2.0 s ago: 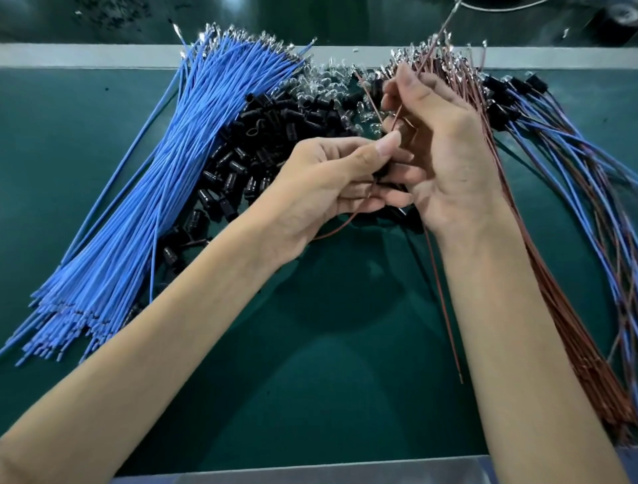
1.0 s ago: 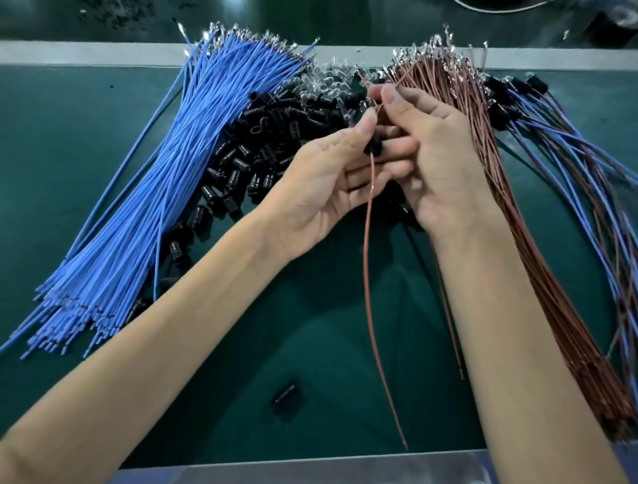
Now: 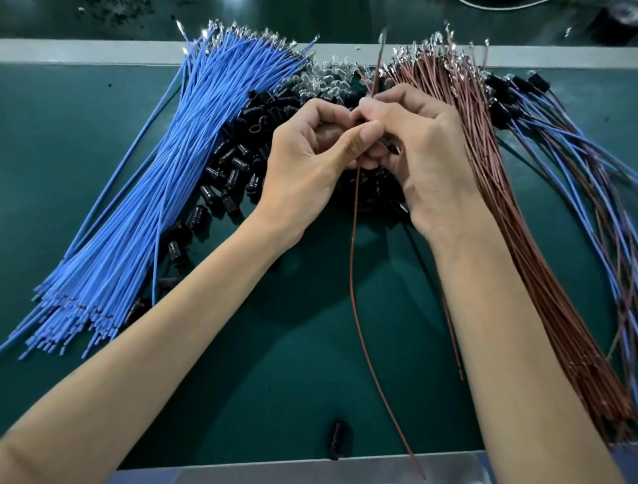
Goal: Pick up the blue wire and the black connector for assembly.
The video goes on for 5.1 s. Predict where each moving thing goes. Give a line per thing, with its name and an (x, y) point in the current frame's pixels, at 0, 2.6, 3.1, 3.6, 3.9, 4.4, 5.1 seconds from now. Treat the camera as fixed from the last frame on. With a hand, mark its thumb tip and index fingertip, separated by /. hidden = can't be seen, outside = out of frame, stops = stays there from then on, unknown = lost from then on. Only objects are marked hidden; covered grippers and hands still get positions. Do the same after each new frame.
brown wire with metal terminal: (352, 259) hidden (354, 244) hidden hidden hidden (347, 271)

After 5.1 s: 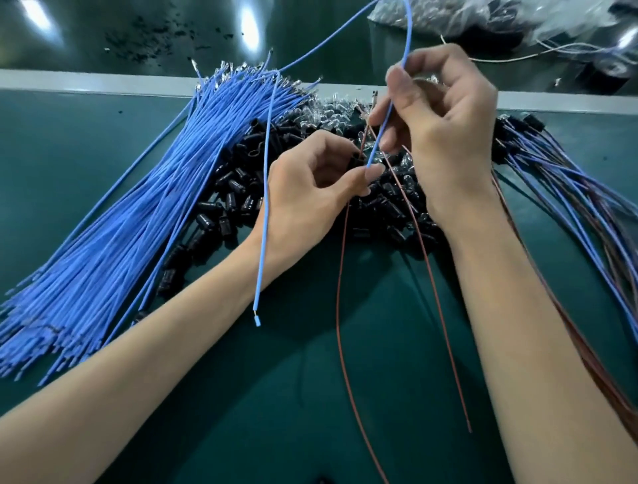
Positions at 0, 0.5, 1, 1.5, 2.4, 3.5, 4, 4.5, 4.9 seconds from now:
brown wire with metal terminal: (338, 294) (339, 292) (337, 292) (339, 297) (340, 291) hidden hidden (334, 327) (329, 338)
blue wire with metal terminal: (407, 8) (433, 15) (419, 21) (384, 42) (351, 73) hidden hidden (367, 132) (378, 155)
blue wire with metal terminal: (266, 185) (269, 186) (268, 192) (266, 189) (254, 193) hidden hidden hidden hidden
left hand: (379, 171)/(361, 159) (392, 177)/(369, 164) (388, 181)/(368, 167) (382, 177)/(370, 172) (375, 169)/(366, 162) unknown
right hand: (390, 68)/(398, 76) (426, 66)/(428, 71) (407, 77)/(412, 78) (363, 105)/(379, 113) (348, 131)/(349, 139) unknown

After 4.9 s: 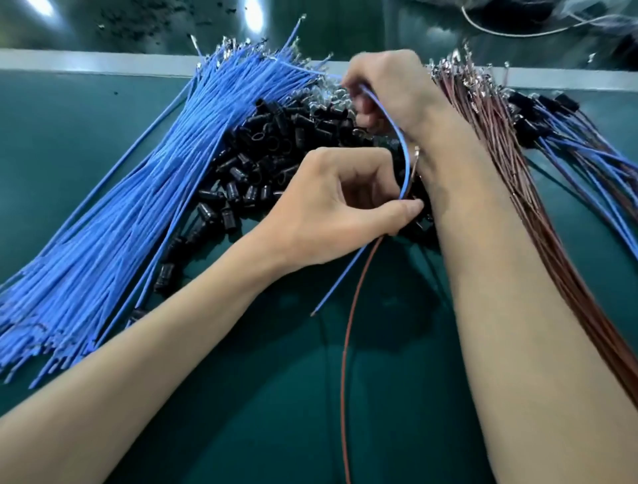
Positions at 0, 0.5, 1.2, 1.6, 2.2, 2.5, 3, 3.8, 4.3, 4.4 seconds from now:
black connector socket: hidden hidden hidden hidden hidden hidden hidden hidden (374, 126) (372, 102)
brown wire with metal terminal: (346, 344) (334, 349) (279, 383) (269, 355) (300, 262) (312, 262) (291, 291) (255, 286) (251, 288) (277, 281)
blue wire with metal terminal: (401, 140) (403, 124) (408, 174) (414, 179) (407, 106) (420, 97) (413, 141) (368, 121) (359, 162) (363, 138)
blue wire with metal terminal: hidden (214, 164) (279, 161) (277, 166) stops
left hand: (410, 201)/(377, 216) (398, 209)/(361, 217) (396, 249)/(377, 253) (405, 212)/(386, 224) (368, 111)/(371, 129) (382, 118)/(377, 128) (382, 161)/(364, 169) (395, 111)/(387, 130) (411, 96)/(409, 116) (399, 73)/(405, 91)
right hand: (344, 85)/(355, 96) (386, 14)/(386, 27) (350, 74)/(353, 58) (339, 68)/(333, 74) (387, 39)/(384, 18) (398, 31)/(384, 29) (411, 70)/(404, 71) (387, 90)/(393, 92) (422, 50)/(392, 65) (418, 44)/(388, 88)

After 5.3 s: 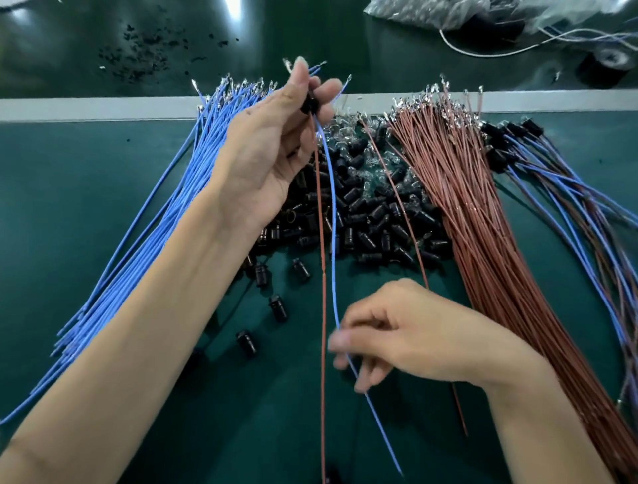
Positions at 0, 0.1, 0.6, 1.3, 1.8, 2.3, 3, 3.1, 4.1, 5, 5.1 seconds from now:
black connector socket: (310, 103) (294, 103) (273, 123) (327, 137) hidden hidden hidden hidden hidden hidden hidden
brown wire with metal terminal: (323, 279) (319, 275) (317, 283) (318, 286) (294, 290) (295, 297) (273, 281) (244, 287) hidden (163, 261) (164, 260)
blue wire with metal terminal: (334, 274) (333, 265) (330, 249) (342, 281) (326, 295) (327, 303) (292, 287) (273, 288) hidden (187, 211) (194, 209)
left hand: (305, 67)/(320, 87) (287, 67)/(304, 86) (268, 95)/(277, 106) (331, 105)/(332, 116) (375, 157)/(375, 146) (378, 166)/(370, 165) (363, 176)/(382, 180) (359, 163)/(380, 172) (319, 139)/(306, 153) (351, 174)/(361, 173) (360, 171)/(360, 174)
right hand: (325, 332)/(340, 359) (334, 255)/(333, 289) (301, 229)/(324, 240) (337, 200)/(338, 207) (335, 197)/(338, 204) (360, 189)/(356, 199) (401, 158)/(404, 150) (400, 159)/(408, 152) (366, 173)/(365, 160) stops

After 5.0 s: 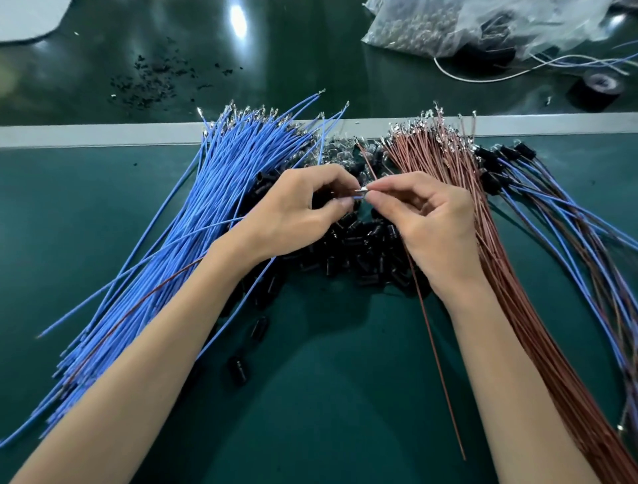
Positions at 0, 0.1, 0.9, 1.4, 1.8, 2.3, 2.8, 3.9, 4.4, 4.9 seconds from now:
small clear glass bulb: (372, 192) (370, 193) (372, 193) (371, 195) (372, 198) (374, 270) (374, 270) (367, 296) (377, 174) (365, 189)
left hand: (348, 198)/(358, 197) (356, 195)/(356, 197) (358, 200)/(360, 199) (361, 199)/(361, 200) (361, 205)/(361, 205) (355, 193)/(355, 195) (353, 184)/(365, 176) (360, 196)/(358, 195) (359, 188)/(354, 184) (358, 197)/(359, 196)
right hand: (367, 193)/(368, 182) (364, 196)/(365, 185) (369, 193)/(369, 178) (366, 198)/(368, 182) (365, 204)/(369, 188) (369, 207)/(367, 189) (373, 202)/(371, 190) (341, 301)/(342, 289) (377, 180)/(371, 166) (361, 191)/(359, 178)

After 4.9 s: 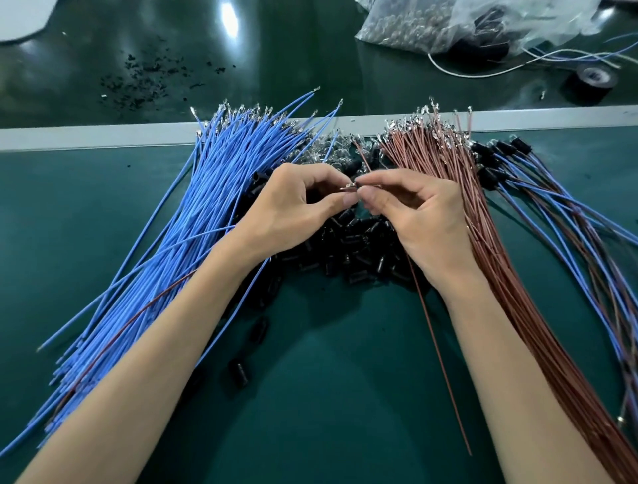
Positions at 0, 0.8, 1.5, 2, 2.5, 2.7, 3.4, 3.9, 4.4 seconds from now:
blue wire with metal terminal: (184, 239) (170, 237) (172, 236) (181, 226) (180, 227) (179, 227) (186, 224) (200, 224) (196, 226)
left hand: (356, 195)/(357, 194) (357, 193)/(354, 191) (358, 194)/(354, 194) (357, 191)/(354, 192) (356, 194)/(359, 199) (358, 193)/(361, 195) (362, 187)/(363, 180) (354, 173)/(362, 180) (361, 182)/(369, 197)
right hand: (359, 189)/(357, 176) (361, 191)/(367, 169) (362, 194)/(359, 178) (371, 185)/(363, 180) (384, 180)/(366, 174) (380, 180)/(368, 177) (370, 182)/(365, 171) (379, 177)/(387, 145) (377, 182)/(381, 161)

